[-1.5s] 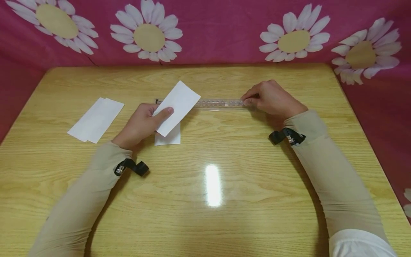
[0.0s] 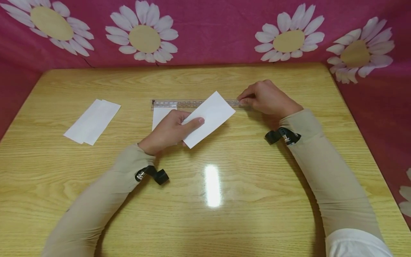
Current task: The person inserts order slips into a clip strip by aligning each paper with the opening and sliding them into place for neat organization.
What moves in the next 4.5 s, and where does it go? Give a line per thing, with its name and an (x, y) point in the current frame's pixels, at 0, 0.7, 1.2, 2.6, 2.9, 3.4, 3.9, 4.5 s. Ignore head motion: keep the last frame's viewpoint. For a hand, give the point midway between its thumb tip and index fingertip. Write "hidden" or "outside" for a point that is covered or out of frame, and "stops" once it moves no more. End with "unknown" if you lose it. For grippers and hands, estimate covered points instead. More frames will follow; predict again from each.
white paper order slip: (205, 119) (215, 124) (222, 127) (231, 125) (232, 126) (233, 127) (235, 126) (236, 124)
left hand: (206, 124) (215, 129) (221, 132) (229, 130) (230, 131) (232, 131) stops

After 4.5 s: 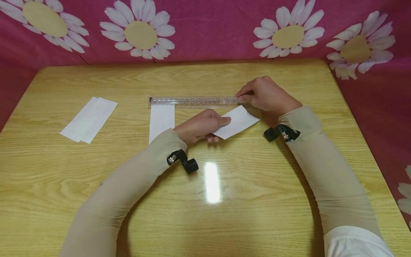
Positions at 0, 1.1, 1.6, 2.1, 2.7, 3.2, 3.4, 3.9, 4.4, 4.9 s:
white paper order slip: (234, 122) (240, 118) (242, 117) (241, 118) (239, 118) (238, 119) (238, 119) (237, 117) (243, 116) (243, 116)
left hand: (232, 126) (238, 121) (239, 122) (240, 123) (237, 122) (237, 122) (236, 122) (237, 120) (245, 121) (246, 119)

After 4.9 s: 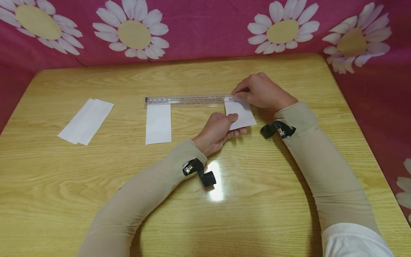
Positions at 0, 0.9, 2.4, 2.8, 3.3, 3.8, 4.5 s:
white paper order slip: (239, 114) (240, 114) (232, 113) (231, 113) (229, 113) (227, 113) (224, 114)
left hand: (242, 117) (243, 116) (234, 117) (233, 117) (232, 116) (230, 116) (227, 118)

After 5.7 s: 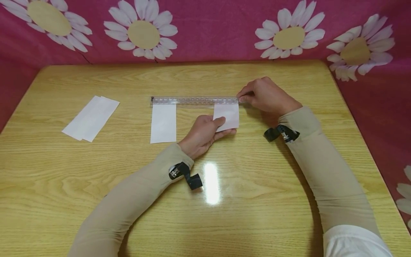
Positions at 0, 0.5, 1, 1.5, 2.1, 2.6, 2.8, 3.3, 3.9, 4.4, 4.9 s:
white paper order slip: (226, 116) (224, 116) (222, 116) (220, 116) (219, 116) (217, 115) (217, 115) (216, 115) (215, 115) stops
left hand: (229, 119) (227, 120) (225, 120) (224, 121) (223, 119) (221, 120) (221, 120) stops

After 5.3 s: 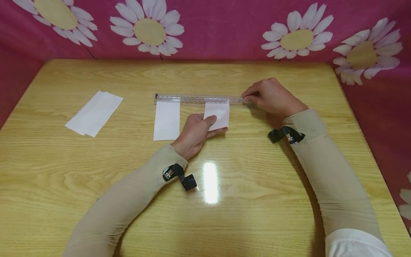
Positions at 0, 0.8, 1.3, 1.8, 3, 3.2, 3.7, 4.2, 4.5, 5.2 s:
white paper order slip: (216, 114) (212, 114) (212, 114) (209, 115) (204, 115) (203, 115) (202, 115) (201, 116) (199, 115) (197, 115)
left hand: (220, 118) (217, 117) (216, 118) (214, 119) (206, 122) (204, 123) (200, 124) (201, 123) (199, 123) (195, 123)

